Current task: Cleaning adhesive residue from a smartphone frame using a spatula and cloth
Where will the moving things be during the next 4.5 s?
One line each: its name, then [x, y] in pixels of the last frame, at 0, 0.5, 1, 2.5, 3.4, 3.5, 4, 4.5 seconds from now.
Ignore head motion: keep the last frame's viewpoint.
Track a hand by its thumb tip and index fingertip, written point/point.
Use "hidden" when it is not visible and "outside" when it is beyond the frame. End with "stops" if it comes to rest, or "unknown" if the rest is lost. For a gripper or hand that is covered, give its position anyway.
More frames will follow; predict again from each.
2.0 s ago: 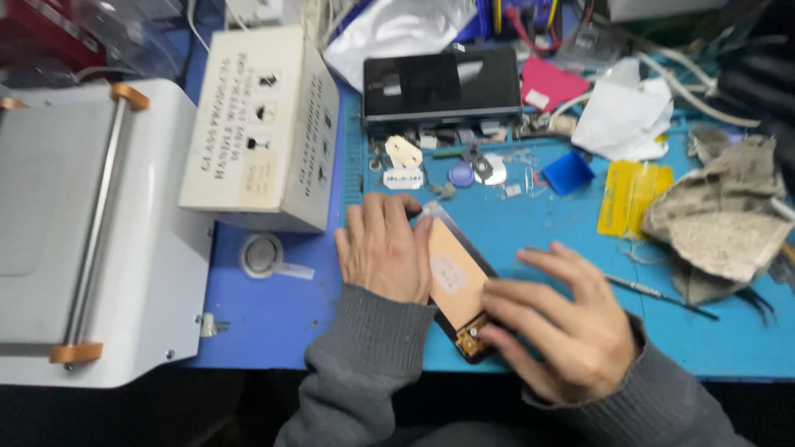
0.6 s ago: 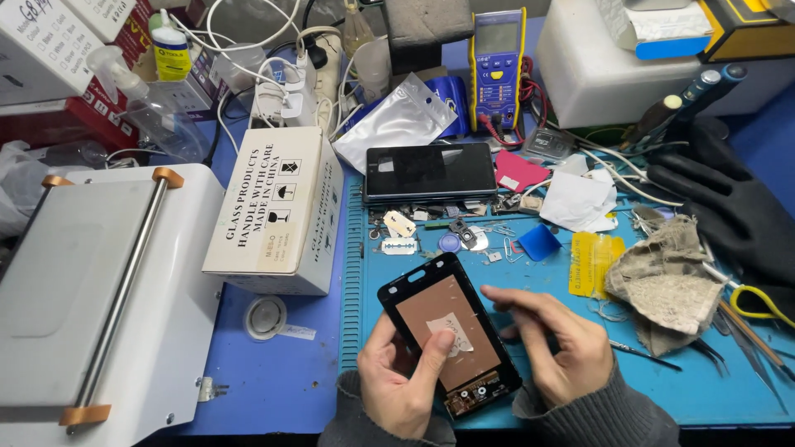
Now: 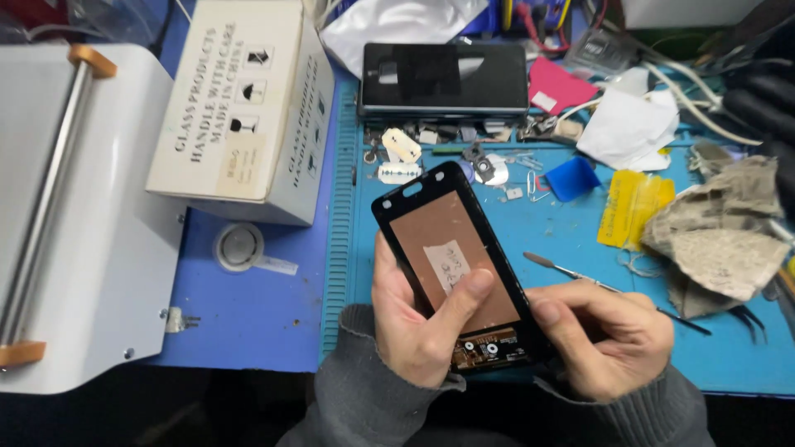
phone screen assembly with copper back: [457, 267] [452, 263] [455, 263] [453, 285] [455, 280] [454, 276] [435, 250] [441, 238]
yellow plastic sheet: [634, 209] [634, 209] [634, 209] [630, 212] [639, 330] [621, 337] [595, 333] [595, 332]
dirty beige cloth: [724, 232] [724, 232] [724, 232] [730, 192] [694, 236] stops
left hand: [484, 270]/[447, 216] [459, 256]/[444, 213] [460, 256]/[446, 216] [466, 279]/[467, 253] [470, 271]/[468, 238] [470, 269]/[467, 239] [459, 260]/[428, 209] [476, 257]/[426, 205]
right hand: [542, 299]/[530, 298] [537, 310]/[532, 303] [535, 313]/[530, 308] [616, 247]/[634, 153] [576, 304]/[561, 297] [575, 307]/[552, 302] [534, 305]/[542, 300] [533, 303]/[539, 294]

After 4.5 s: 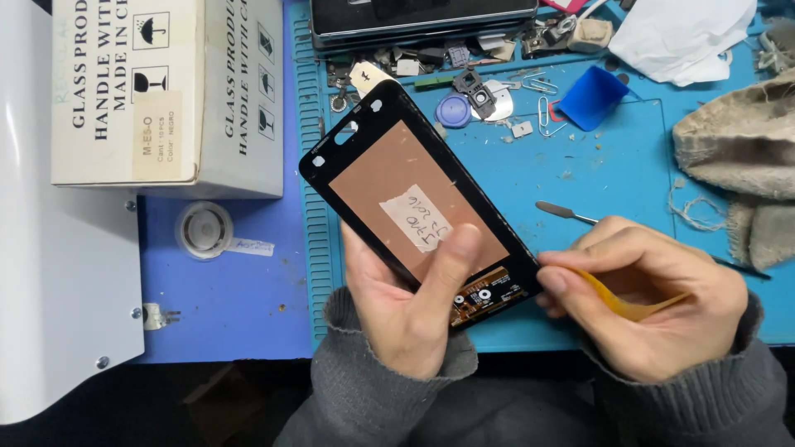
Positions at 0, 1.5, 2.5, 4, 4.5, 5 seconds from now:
phone screen assembly with copper back: [422, 209] [397, 244] [425, 265] [430, 258] [421, 256] [425, 262]
yellow plastic sheet: [621, 300] [583, 302] [587, 313] [598, 333] [595, 338] [597, 353]
left hand: [466, 230]/[401, 167] [488, 258]/[469, 260] [509, 275]/[506, 256] [514, 275]/[509, 277] [508, 271]/[500, 284] [511, 275]/[505, 292]
right hand: [543, 271]/[551, 260] [533, 262]/[534, 256] [532, 254]/[545, 260] [540, 257]/[549, 262] [537, 261]/[550, 268] [538, 275]/[552, 275]

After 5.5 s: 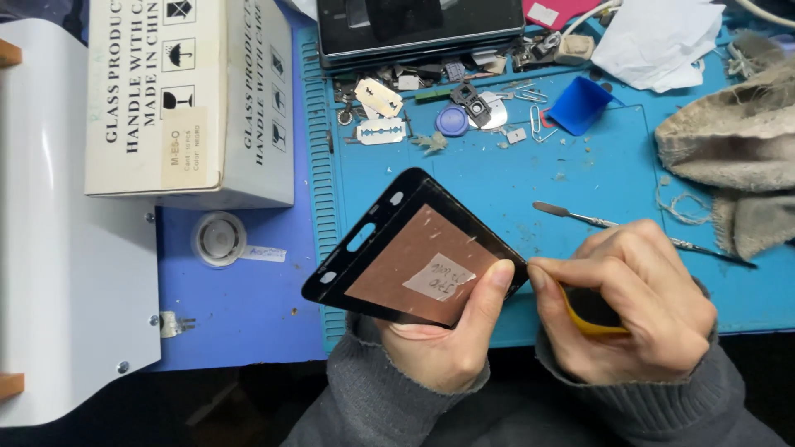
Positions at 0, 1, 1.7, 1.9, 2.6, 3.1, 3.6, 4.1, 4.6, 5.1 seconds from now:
phone screen assembly with copper back: [419, 258] [454, 253] [464, 257] [466, 254] [480, 261] [495, 267] [497, 310] [511, 321] [474, 312] [410, 268]
yellow plastic sheet: [585, 324] [605, 312] [612, 309] [615, 308] [638, 287] [685, 258] [690, 275] [666, 281] [673, 262] [586, 285]
left hand: [501, 265]/[491, 287] [529, 273]/[519, 255] [535, 277]/[523, 256] [536, 275]/[527, 259] [542, 284]/[530, 233] [547, 291]/[540, 248] [463, 266]/[481, 275] [478, 297]/[495, 305] [501, 270]/[488, 259] [467, 285]/[477, 235]
right hand: [530, 258]/[541, 264] [538, 239]/[550, 246] [542, 239]/[556, 244] [548, 241]/[564, 250] [552, 208]/[569, 215] [589, 174]/[619, 182] [639, 228]/[642, 223] [609, 241]/[613, 231] [629, 243]/[609, 214] [674, 388]/[655, 221]

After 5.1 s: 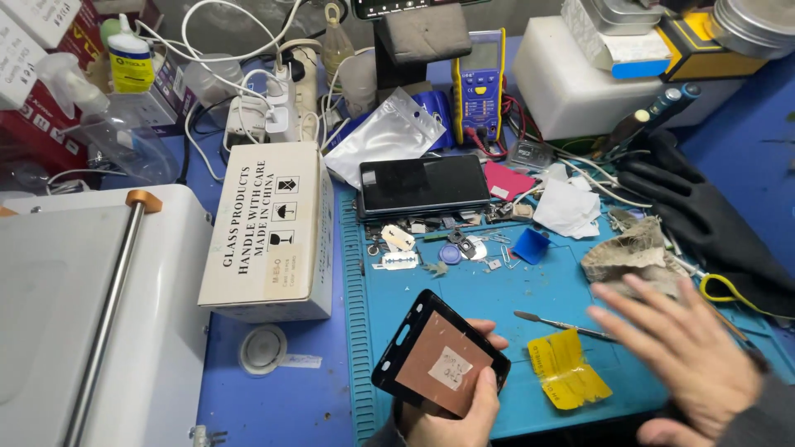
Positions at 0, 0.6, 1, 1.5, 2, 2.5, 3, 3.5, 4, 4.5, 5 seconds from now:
phone screen assembly with copper back: [441, 360] [458, 357] [460, 356] [459, 355] [470, 357] [454, 341] [454, 335] [452, 336] [449, 344] [457, 339] [461, 341]
yellow plastic sheet: [568, 369] [568, 369] [568, 369] [568, 369] [568, 369] [587, 384] [567, 396] [603, 397] [581, 341] [590, 344] [591, 333]
thin metal spatula: [586, 332] [586, 332] [586, 332] [586, 332] [586, 332] [586, 332] [553, 340] [561, 378] [593, 370] stops
left hand: [486, 370]/[488, 330] [504, 359]/[491, 332] [502, 355]/[483, 324] [502, 353]/[474, 321] [502, 362]/[486, 333] [493, 349]/[475, 326] [490, 343]/[482, 327] [489, 342]/[479, 325] [488, 348]/[469, 345] [494, 338]/[482, 346] [500, 344]/[491, 348]
right hand: [645, 438]/[599, 315] outside outside outside [617, 329]/[609, 300] [583, 363]/[591, 364] [586, 400]/[573, 395] [592, 402]/[576, 379] [550, 335]/[546, 319] [561, 334]/[555, 325] [562, 331]/[548, 307]

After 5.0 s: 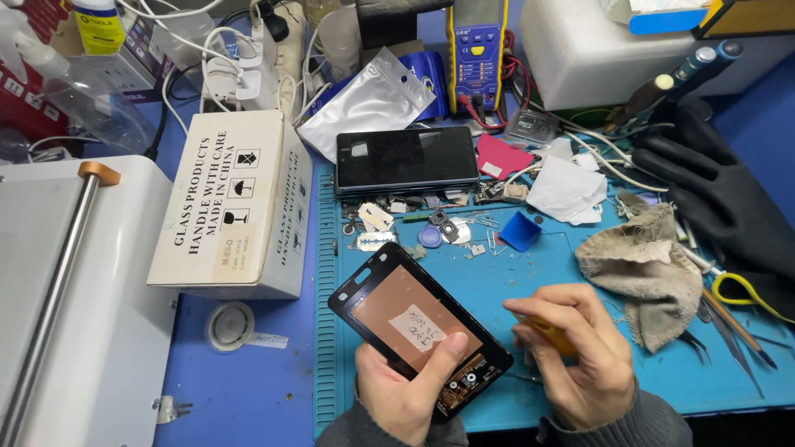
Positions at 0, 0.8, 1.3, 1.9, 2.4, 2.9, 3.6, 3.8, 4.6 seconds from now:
phone screen assembly with copper back: [420, 328] [419, 327] [416, 325] [411, 318] [408, 315] [402, 316] [399, 314] [401, 309] [383, 302]
yellow plastic sheet: [549, 333] [560, 341] [559, 341] [562, 345] [566, 345] [540, 364] [538, 360] [537, 359] [550, 348]
left hand: [459, 335]/[452, 337] [460, 334]/[452, 330] [456, 332]/[447, 333] [449, 324]/[440, 328] [444, 321]/[437, 347] [446, 323]/[442, 330] [468, 335]/[453, 309] [463, 330]/[450, 332] [449, 321]/[437, 328]
right hand: [526, 325]/[514, 299] [531, 327]/[532, 326] [532, 330]/[528, 328] [534, 318]/[521, 314] [531, 331]/[535, 312] [494, 345]/[495, 342] [496, 339]/[496, 341] [496, 339]/[495, 340] [509, 325]/[516, 323]

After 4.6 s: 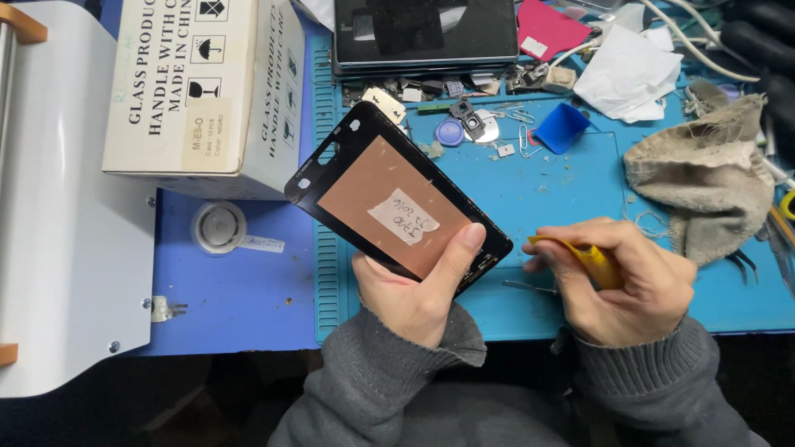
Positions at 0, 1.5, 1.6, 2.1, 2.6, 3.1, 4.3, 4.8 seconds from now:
phone screen assembly with copper back: [397, 205] [400, 247] [403, 250] [413, 269] [409, 257] [410, 266] [395, 241] [399, 253]
yellow plastic sheet: [594, 263] [578, 290] [579, 290] [577, 292] [578, 295] [568, 300] [557, 287] [563, 289]
left hand: [475, 229]/[460, 237] [497, 252]/[485, 240] [497, 255]/[485, 243] [500, 263]/[498, 246] [499, 263]/[489, 251] [493, 264]/[484, 252] [483, 252]/[470, 258] [491, 255]/[478, 255]
right hand: [543, 237]/[552, 235] [525, 246]/[534, 242] [524, 244]/[535, 244] [528, 248]/[537, 246] [528, 250]/[538, 248] [519, 261]/[525, 260] [521, 251]/[531, 252] [523, 248]/[529, 247]

